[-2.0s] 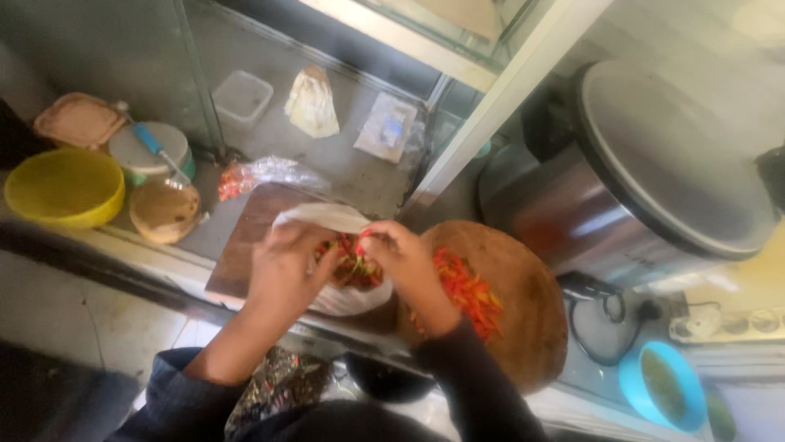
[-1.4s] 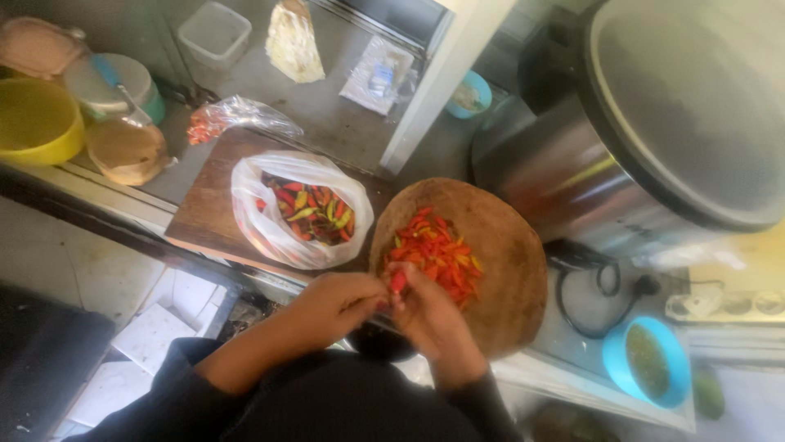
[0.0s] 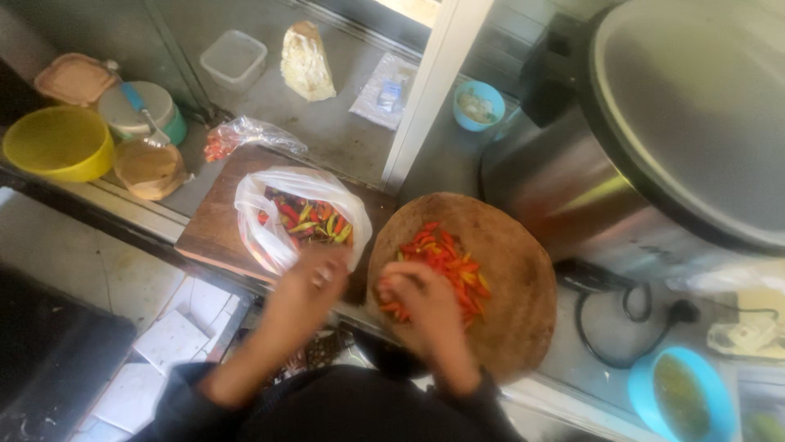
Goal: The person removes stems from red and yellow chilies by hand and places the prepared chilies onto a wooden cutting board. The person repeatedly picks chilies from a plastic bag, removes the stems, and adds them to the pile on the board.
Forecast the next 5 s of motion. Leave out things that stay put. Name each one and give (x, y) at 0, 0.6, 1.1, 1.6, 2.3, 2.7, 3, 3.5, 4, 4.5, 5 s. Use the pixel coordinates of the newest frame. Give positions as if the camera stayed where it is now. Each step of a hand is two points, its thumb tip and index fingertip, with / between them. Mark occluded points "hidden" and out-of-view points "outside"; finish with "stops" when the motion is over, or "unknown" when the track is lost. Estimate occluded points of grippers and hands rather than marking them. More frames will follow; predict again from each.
white plastic bag of chilies: (303, 221) (303, 221) (303, 221) (303, 221) (303, 221) (303, 221) (303, 221) (303, 221) (286, 211) (312, 234) (298, 228)
red chili: hidden hidden (292, 195) (373, 301) hidden hidden hidden hidden hidden hidden hidden
red chili: hidden hidden hidden hidden hidden (295, 198) (339, 268) (350, 274) hidden hidden hidden
left hand: (339, 275)/(342, 257) (277, 210)/(281, 209) (282, 210)/(282, 203) (352, 299)/(350, 281) (276, 235)/(276, 234) (292, 213)/(287, 200) (321, 275)/(331, 244) (302, 272)/(304, 243) (198, 214)/(215, 212) (248, 194)/(256, 194) (215, 181)/(211, 175)
right hand: (391, 287)/(388, 269) (373, 339)/(360, 316) (349, 340)/(344, 314) (364, 307)/(370, 294) (418, 309)/(417, 291) (411, 322)/(410, 307) (361, 309)/(366, 279) (347, 279)/(344, 266) (362, 259)/(359, 237) (328, 197)/(313, 196) (324, 201)/(327, 184)

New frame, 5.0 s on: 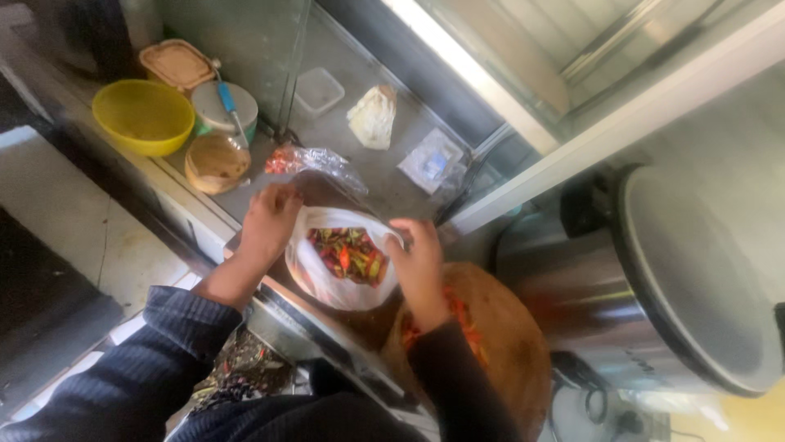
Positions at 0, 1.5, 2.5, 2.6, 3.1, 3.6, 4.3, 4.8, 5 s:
left hand: (296, 198)/(290, 192) (333, 371)/(321, 365) (387, 343)/(391, 343) (384, 340)/(389, 339) (364, 331)/(361, 329) (371, 259)/(374, 256) (391, 320)/(395, 325) (343, 271)/(340, 276) (333, 249)/(324, 246)
right hand: (390, 241)/(395, 227) (439, 376)/(463, 353) (396, 355)/(400, 336) (398, 354)/(400, 339) (477, 349)/(481, 334) (450, 356)/(452, 340) (412, 345)/(409, 337) (463, 361)/(465, 345) (453, 363)/(454, 343)

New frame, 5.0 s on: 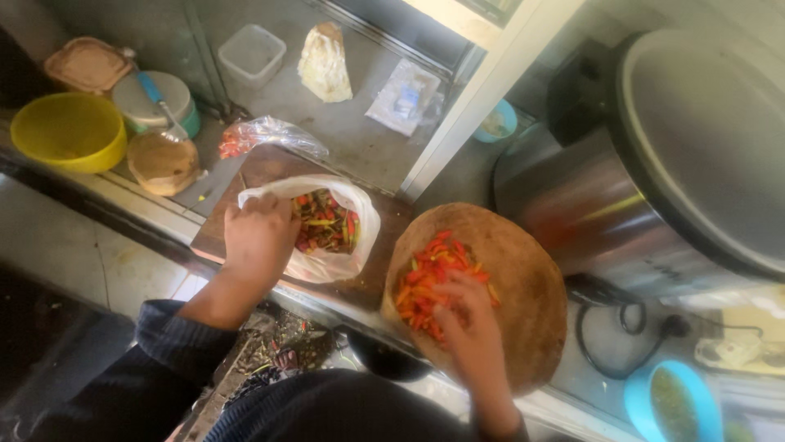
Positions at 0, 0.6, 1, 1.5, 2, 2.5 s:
small chili: hidden (308, 222) (378, 292) hidden hidden hidden
left hand: (293, 216)/(283, 214) (298, 215)/(307, 202) (368, 291)/(368, 284) (347, 258)/(339, 259) (352, 230)/(359, 215) (300, 218)/(304, 195)
right hand: (438, 310)/(437, 289) (419, 315)/(416, 298) (377, 303)/(380, 290) (469, 295)/(475, 289) (373, 348)/(375, 340) (355, 310)/(358, 305)

